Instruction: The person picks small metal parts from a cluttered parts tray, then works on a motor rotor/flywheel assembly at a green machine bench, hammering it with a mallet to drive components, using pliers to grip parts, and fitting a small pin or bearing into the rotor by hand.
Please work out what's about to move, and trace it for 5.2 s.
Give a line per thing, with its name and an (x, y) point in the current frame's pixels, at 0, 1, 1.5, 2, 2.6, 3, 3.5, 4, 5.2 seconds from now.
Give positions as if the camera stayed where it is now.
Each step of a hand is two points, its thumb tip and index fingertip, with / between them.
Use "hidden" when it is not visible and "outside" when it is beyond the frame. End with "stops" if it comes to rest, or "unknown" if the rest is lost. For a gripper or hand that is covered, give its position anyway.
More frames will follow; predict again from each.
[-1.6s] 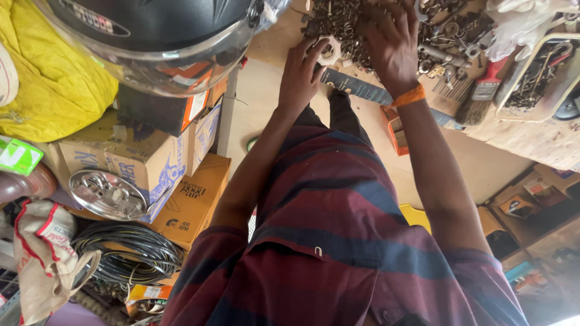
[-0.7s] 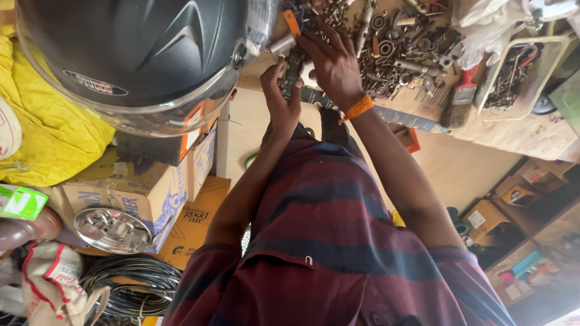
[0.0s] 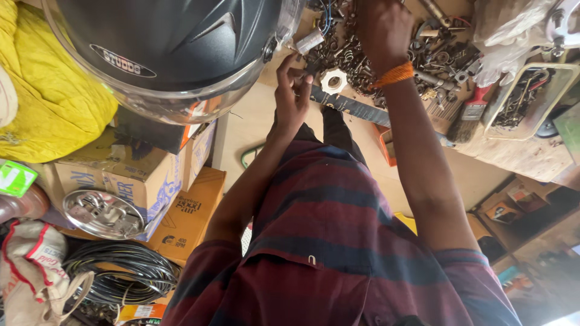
small steel pin punch: hidden hidden hidden hidden (440, 297) (442, 321) outside outside outside
left hand: (314, 66)/(295, 38) (302, 73)/(320, 65) (380, 109)/(402, 80) (418, 169)/(434, 160) (443, 298)/(443, 297) (443, 322)/(441, 322) outside outside outside
right hand: outside outside (401, 99)/(455, 54) (438, 203)/(433, 189) (368, 305)/(371, 293) (363, 299)/(366, 290) outside outside outside

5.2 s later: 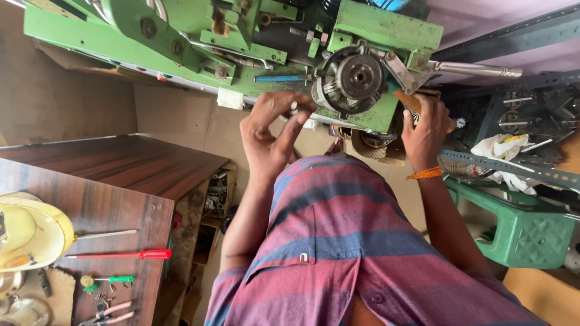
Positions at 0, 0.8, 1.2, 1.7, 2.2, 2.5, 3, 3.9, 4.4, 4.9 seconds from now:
small steel pin punch: (295, 107) (340, 84) (307, 88) (313, 85) (301, 87) (327, 80) (347, 88) (349, 89) (357, 91) (359, 93)
blue hammer with wooden handle: (414, 103) (397, 114) (421, 110) (421, 110) (421, 110) (410, 114) (408, 119) (405, 120) (404, 118) (399, 118)
left hand: (307, 115)/(304, 103) (352, 95)/(347, 84) (320, 95)/(320, 86) (317, 94)/(322, 82) (316, 92)/(314, 82) (340, 91)/(335, 75) (358, 95)/(354, 88) (355, 97)/(350, 92) (361, 97)/(359, 92) (359, 101)/(359, 93)
right hand: (401, 111)/(414, 96) (388, 124)/(406, 100) (395, 110)/(408, 91) (366, 107)/(380, 92) (376, 103)/(388, 94) (417, 121)/(416, 122) (398, 113)/(406, 107) (391, 116)/(398, 108) (379, 118)/(411, 90) (391, 111)/(408, 92)

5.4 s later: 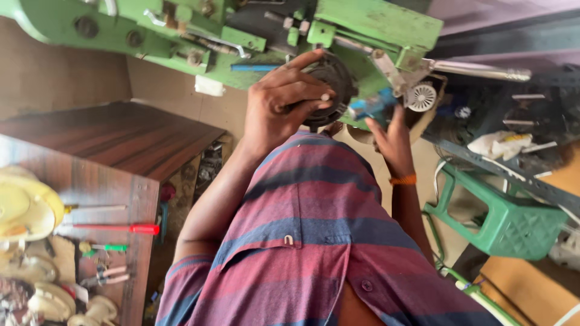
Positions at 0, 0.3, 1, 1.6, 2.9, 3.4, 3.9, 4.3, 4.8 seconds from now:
small steel pin punch: (325, 97) (329, 85) (341, 99) (349, 94) hidden (340, 71) (337, 53) (335, 39) (332, 20)
blue hammer with wooden handle: (385, 122) (414, 148) (414, 122) (444, 121) (416, 94) (490, 93) (398, 69) (402, 48) (534, 16)
round metal motor housing: (323, 90) (323, 84) (321, 88) (328, 82) (321, 70) (318, 59) (312, 47) (311, 31) (307, 14)
left hand: (326, 103)/(327, 93) (331, 96)/(331, 84) (338, 104)/(340, 91) (336, 99)/(344, 84) (335, 87)/(340, 71) (334, 76)/(336, 59) (328, 66)/(334, 47) (323, 45)/(329, 26) (321, 68)/(325, 14)
right hand: (369, 120)/(395, 97) (401, 150)/(446, 104) (403, 129)/(410, 89) (413, 131)/(435, 85) (418, 110)/(429, 74) (437, 106)/(449, 76) (420, 85)/(424, 61) (436, 64)/(437, 48) (534, 58)/(515, 57)

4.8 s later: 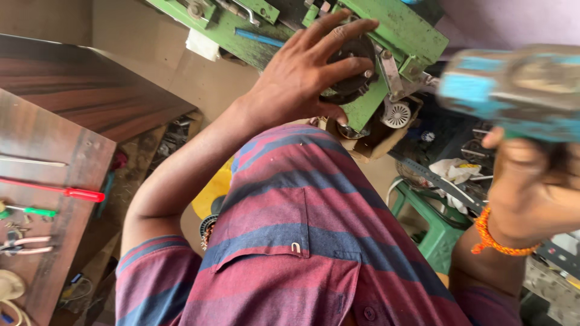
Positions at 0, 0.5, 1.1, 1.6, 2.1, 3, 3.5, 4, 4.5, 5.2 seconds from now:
small steel pin punch: (367, 74) outside (264, 13) (298, 28) (343, 27) (345, 55) (345, 67) (355, 65) (365, 61) (365, 58)
blue hammer with wooden handle: (530, 127) (475, 192) (487, 201) (498, 211) (502, 232) (509, 222) (493, 165) (455, 99) (521, 68) (540, 73)
round metal motor housing: (345, 62) (300, 44) (222, 6) (326, 65) (337, 55) (322, 53) (325, 53) (334, 47) (340, 45) (343, 43)
left hand: (344, 112)/(363, 68) (269, 46)/(252, 20) (170, 3)/outside (318, 101)/(304, 20) (347, 100)/(347, 20) (333, 86)/(341, 30) (345, 77)/(347, 59) (353, 73)/(354, 58) (358, 74)/(362, 58) (356, 68)/(362, 54)
right hand: (521, 158)/(505, 151) (495, 175)/(488, 181) unknown

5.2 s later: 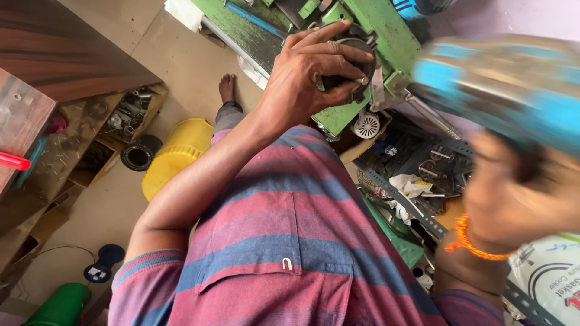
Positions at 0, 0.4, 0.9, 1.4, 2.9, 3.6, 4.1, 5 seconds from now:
small steel pin punch: (363, 81) (360, 80) (362, 74) (363, 69) (372, 60) (337, 38) (343, 44) (356, 56)
blue hammer with wooden handle: (517, 131) (515, 140) (431, 101) (507, 119) (505, 103) (485, 208) (468, 227) (441, 258)
round metal motor housing: (345, 63) (342, 61) (339, 52) (342, 53) (354, 47) (342, 20) outside (335, 25)
left hand: (352, 90)/(361, 77) (347, 90)/(356, 77) (347, 82)/(357, 71) (348, 81)/(357, 69) (364, 75)/(369, 57) (323, 71)/outside outside (345, 93)/outside
right hand: (438, 128)/(491, 93) (436, 126)/(482, 94) (429, 121)/(467, 94) (460, 118)/(490, 95) (509, 127)/(505, 125) (498, 197)/(483, 199) (456, 167)/(447, 172) (480, 240)/(466, 240)

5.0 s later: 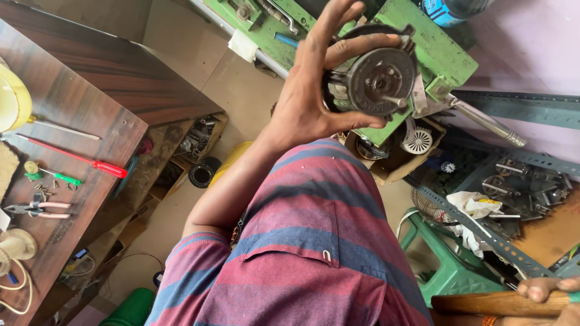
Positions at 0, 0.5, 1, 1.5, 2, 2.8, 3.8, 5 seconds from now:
small steel pin punch: (392, 101) (389, 85) (396, 81) (391, 88) (387, 91) (406, 84) hidden (410, 79)
blue hammer with wooden handle: (517, 304) (532, 305) (558, 275) (533, 246) (499, 218) (508, 170) (577, 121) (573, 138)
round metal motor housing: (373, 77) (373, 67) (384, 71) (380, 75) (375, 78) (387, 71) (393, 66) (391, 64)
left hand: (386, 130)/(337, 1) (384, 113)/(347, 12) (385, 113)/(381, 34) (387, 114)/(389, 36) (389, 126)/(397, 62) (406, 98)/(412, 72) (412, 96)/(414, 85) (402, 96)/(412, 72)
right hand: (570, 288)/(549, 286) outside/(561, 301) outside (560, 255)/outside (534, 224)/(575, 206) (491, 166)/outside (561, 138)/outside (571, 165)/(578, 164)

